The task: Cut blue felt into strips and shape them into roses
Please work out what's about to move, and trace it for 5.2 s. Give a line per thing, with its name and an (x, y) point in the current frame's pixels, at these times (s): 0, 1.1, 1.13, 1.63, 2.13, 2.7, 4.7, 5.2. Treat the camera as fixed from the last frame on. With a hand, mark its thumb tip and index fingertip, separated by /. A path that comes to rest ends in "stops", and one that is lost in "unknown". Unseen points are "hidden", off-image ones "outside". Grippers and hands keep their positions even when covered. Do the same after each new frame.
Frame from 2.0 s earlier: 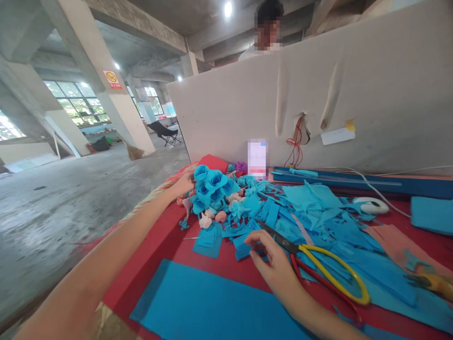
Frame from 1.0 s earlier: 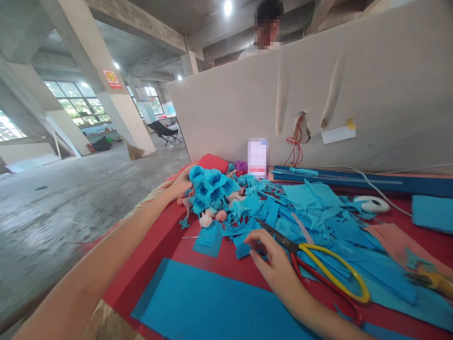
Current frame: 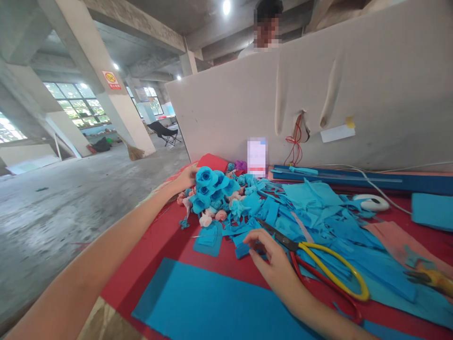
scissors with red and yellow handles: (311, 260) (311, 260) (311, 260) (311, 260) (307, 255) (309, 244) (334, 283) (334, 283)
left hand: (209, 177)/(205, 181) (186, 188)/(190, 177) (185, 189)/(188, 178) (196, 264)/(208, 268) (199, 316)/(223, 314) (201, 317)/(208, 318) (205, 315)/(211, 322) (205, 314)/(210, 321)
right hand: (253, 251)/(244, 246) (254, 250)/(245, 247) (254, 250)/(246, 248) (249, 277)/(234, 286) (323, 271)/(306, 249) (323, 260)/(307, 238) unknown

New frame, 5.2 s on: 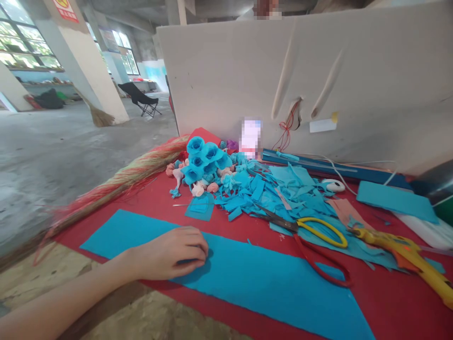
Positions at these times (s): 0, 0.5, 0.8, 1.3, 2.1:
scissors with red and yellow handles: (306, 235) (306, 235) (304, 232) (301, 231) outside
long blue felt sheet: (230, 270) (230, 270) (230, 270) (230, 270) (241, 241)
left hand: (202, 261)/(205, 266) (203, 266)/(220, 262) (202, 252)/(212, 245) (206, 248)/(215, 239) (245, 226)/(257, 217)

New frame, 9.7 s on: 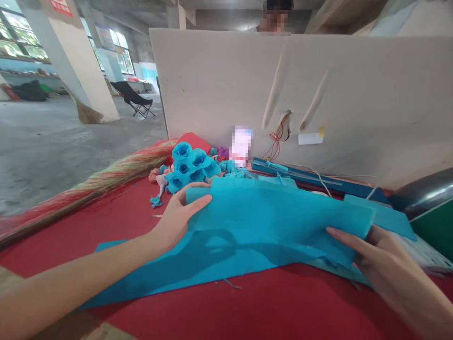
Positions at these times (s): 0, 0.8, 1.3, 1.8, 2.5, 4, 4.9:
short blue felt strip: (276, 217) (266, 225) (261, 242) (273, 245) (245, 270) (265, 248) (263, 249)
left hand: (213, 198)/(212, 189) (222, 212)/(222, 192) (227, 225)/(220, 223) (228, 226)/(225, 210) (225, 213)/(224, 210) (258, 218)/(259, 218) (249, 201)/(253, 207)

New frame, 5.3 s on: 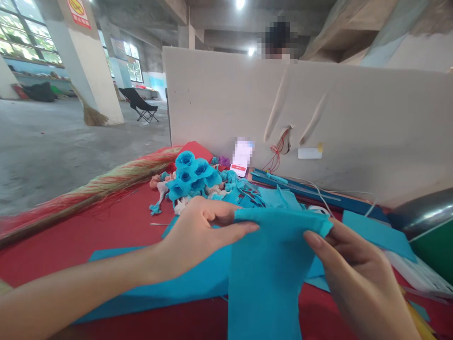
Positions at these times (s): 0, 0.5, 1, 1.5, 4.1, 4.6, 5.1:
short blue felt strip: (268, 272) (277, 280) (276, 283) (283, 294) (310, 208) stops
left hand: (257, 226)/(255, 236) (261, 236)/(243, 254) (260, 236)/(239, 252) (283, 282)/(282, 279) (235, 190)/(237, 186) (236, 195)/(237, 181) (236, 197)/(238, 186)
right hand: (296, 232)/(286, 219) (318, 242)/(311, 238) unknown

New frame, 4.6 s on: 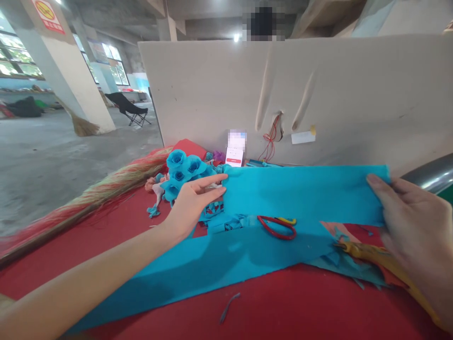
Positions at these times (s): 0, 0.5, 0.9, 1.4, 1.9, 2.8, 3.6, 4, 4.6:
short blue felt strip: (301, 194) (303, 194) (303, 193) (297, 192) (250, 297) (258, 295) (256, 259) (253, 243) (259, 244)
left hand: (228, 188)/(229, 174) (229, 190)/(230, 179) (230, 186)/(229, 172) (221, 173)/(222, 180) (235, 236)/(226, 241) unknown

